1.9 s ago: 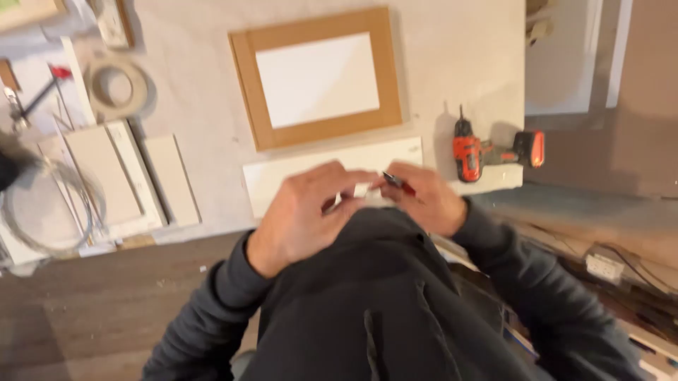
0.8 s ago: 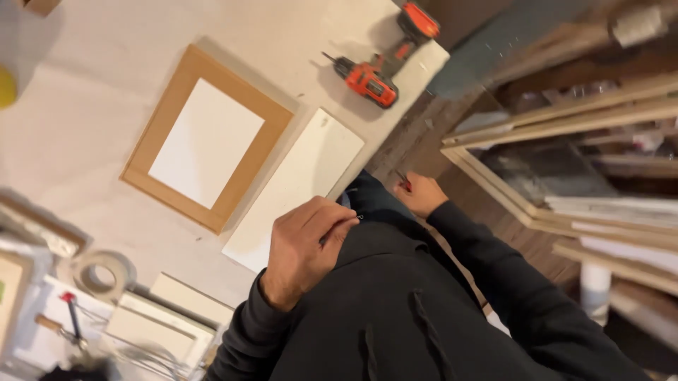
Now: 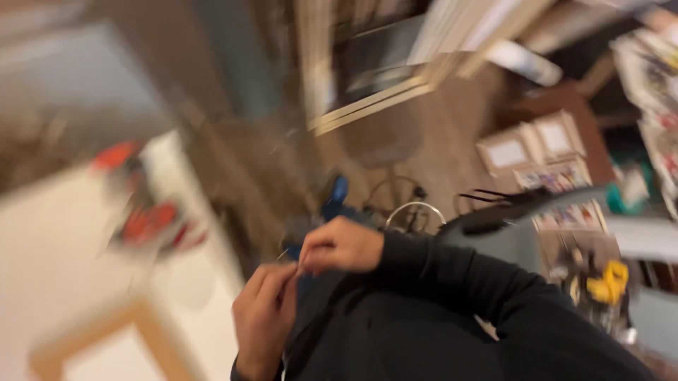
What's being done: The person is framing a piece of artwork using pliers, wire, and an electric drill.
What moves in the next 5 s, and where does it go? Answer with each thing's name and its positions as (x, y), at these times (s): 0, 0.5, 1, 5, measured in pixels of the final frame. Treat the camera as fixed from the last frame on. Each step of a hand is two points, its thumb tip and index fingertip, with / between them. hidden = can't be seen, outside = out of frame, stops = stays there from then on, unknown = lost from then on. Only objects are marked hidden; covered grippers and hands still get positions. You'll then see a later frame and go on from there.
thin piece of wire: (360, 242) (462, 158) (600, 116) hidden
left hand: (295, 272)/(294, 265) (455, 156)/(462, 150) (575, 61)/(579, 58) unknown
right hand: (309, 259)/(306, 264) (468, 164)/(468, 168) (637, 184)/(629, 188) outside

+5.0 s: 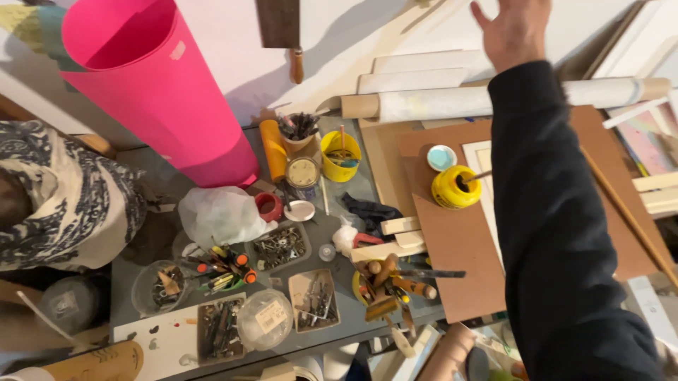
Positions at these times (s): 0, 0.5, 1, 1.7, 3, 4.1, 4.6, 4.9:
large red and black pliers: hidden (617, 134) outside outside hidden hidden hidden hidden
right hand: outside (600, 168)/(588, 154) outside outside unknown

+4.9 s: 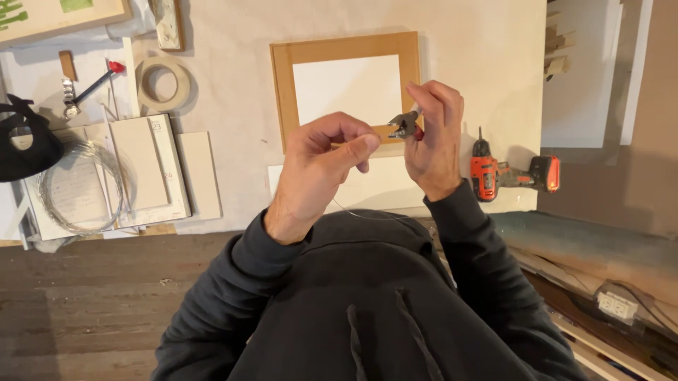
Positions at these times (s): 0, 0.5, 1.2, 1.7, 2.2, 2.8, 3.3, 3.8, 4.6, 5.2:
large red and black pliers: (408, 126) (410, 118) (413, 132) (415, 136) (426, 107) (445, 124) (434, 150) (439, 185) (396, 143) (396, 147)
thin piece of wire: (350, 211) (367, 218) (376, 239) (383, 241) (349, 173) (305, 84) (384, 155) (388, 153) (374, 166) (372, 167)
left hand: (371, 141)/(372, 145) (377, 133)/(383, 138) (384, 154)/(388, 160) (390, 159)/(395, 165) (382, 160)/(380, 160) (383, 167)/(373, 155) (369, 163)/(362, 159) (372, 159)/(365, 156) (367, 167)/(361, 164) (364, 169)/(359, 167)
right hand: (415, 124)/(410, 87) (405, 105)/(405, 74) (416, 113)/(406, 97) (410, 117)/(410, 110) (408, 114)/(403, 99) (410, 140)/(406, 144) (424, 154)/(404, 163) (414, 209)/(394, 198) (388, 130)/(393, 106) (386, 131)/(390, 113)

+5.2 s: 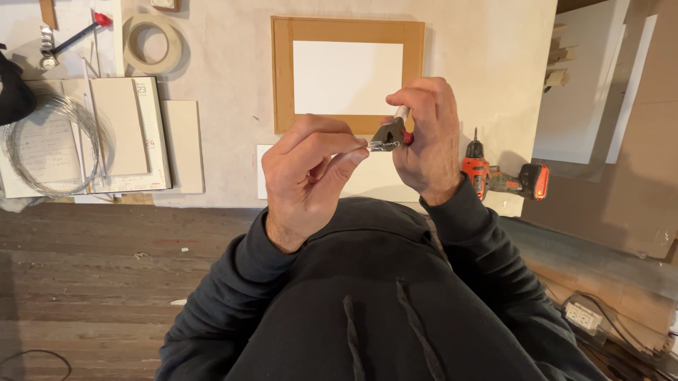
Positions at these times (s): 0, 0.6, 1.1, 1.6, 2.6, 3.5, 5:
large red and black pliers: (395, 132) (398, 132) (402, 128) (400, 128) (393, 124) (445, 111) (464, 104)
thin piece of wire: (370, 148) (373, 147) (376, 149) (374, 148) (376, 141) (371, 134) (353, 97)
left hand: (362, 149)/(356, 147) (365, 151)/(360, 147) (367, 150)/(362, 148) (366, 149)/(361, 147) (366, 146)/(360, 144) (353, 128)/(351, 130) (326, 108)/(334, 104)
right hand: (386, 116)/(394, 96) (391, 116)/(398, 99) (402, 109)/(404, 89) (399, 108)/(403, 86) (391, 111)/(392, 88) (403, 131)/(400, 134) (446, 105)/(428, 117)

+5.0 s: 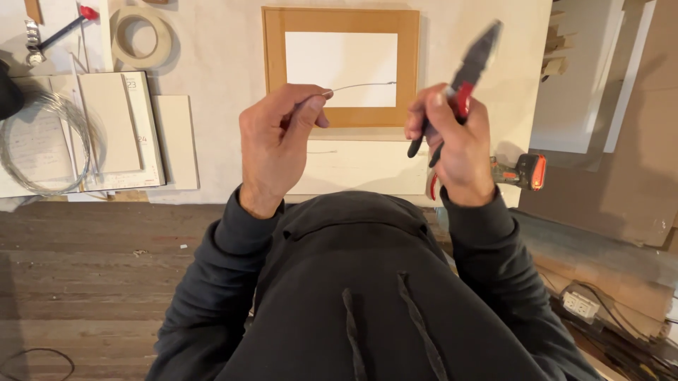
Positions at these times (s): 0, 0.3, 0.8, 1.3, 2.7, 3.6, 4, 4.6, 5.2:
large red and black pliers: (458, 93) (430, 78) (428, 110) (449, 115) (390, 135) (392, 133) (395, 136) (442, 112) (432, 148)
thin piece of wire: (344, 88) (351, 101) (369, 129) (235, 115) (245, 97) (250, 94) (237, 113) (227, 123) (252, 105)
left hand: (317, 99)/(325, 96) (322, 110)/(330, 107) (355, 137)/(353, 129) (364, 148)/(364, 142) (354, 151)/(355, 146) (356, 150)/(357, 145) (358, 152)/(360, 144) (338, 148)/(354, 139) (361, 145)/(360, 136)
right hand: (438, 95)/(422, 108) (402, 85)/(395, 103) (383, 121)/(387, 122) (417, 115)/(402, 122) (386, 123)/(379, 108) (391, 122)/(382, 109) (395, 122)/(388, 114) (396, 135)/(392, 124) (381, 144)/(386, 142)

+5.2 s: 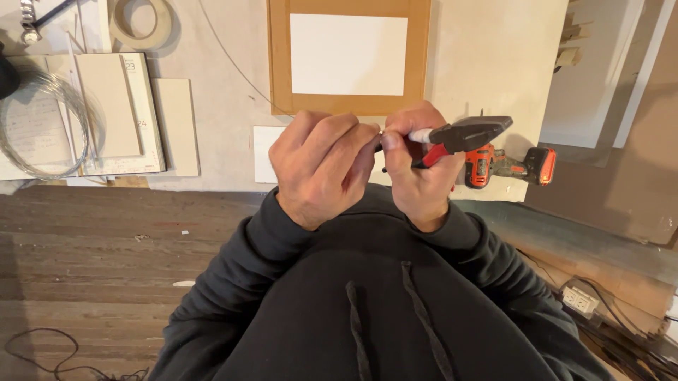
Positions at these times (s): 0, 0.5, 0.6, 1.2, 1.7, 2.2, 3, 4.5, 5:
large red and black pliers: (443, 139) (394, 147) (393, 147) (390, 152) (389, 152) (481, 75) (488, 76) (485, 81) (530, 66)
thin piece of wire: (254, 88) (280, 76) (280, 78) (292, 84) (288, 84) (263, 115) (345, 120) (291, 121) (285, 117)
left hand: (369, 133)/(368, 124) (371, 145)/(367, 133) (371, 151)/(366, 138) (380, 161)/(363, 146) (380, 156)/(367, 143) (370, 151)/(368, 138) (335, 108)/(332, 111) (378, 113)/(379, 103) (381, 115)/(379, 106)
right hand: (389, 133)/(395, 131) (377, 155)/(377, 144) (373, 160)/(372, 147) (365, 161)/(362, 146) (374, 152)/(373, 142) (470, 90)/(494, 74) (404, 113)/(414, 110) (464, 100)/(496, 87) (503, 86)/(514, 77)

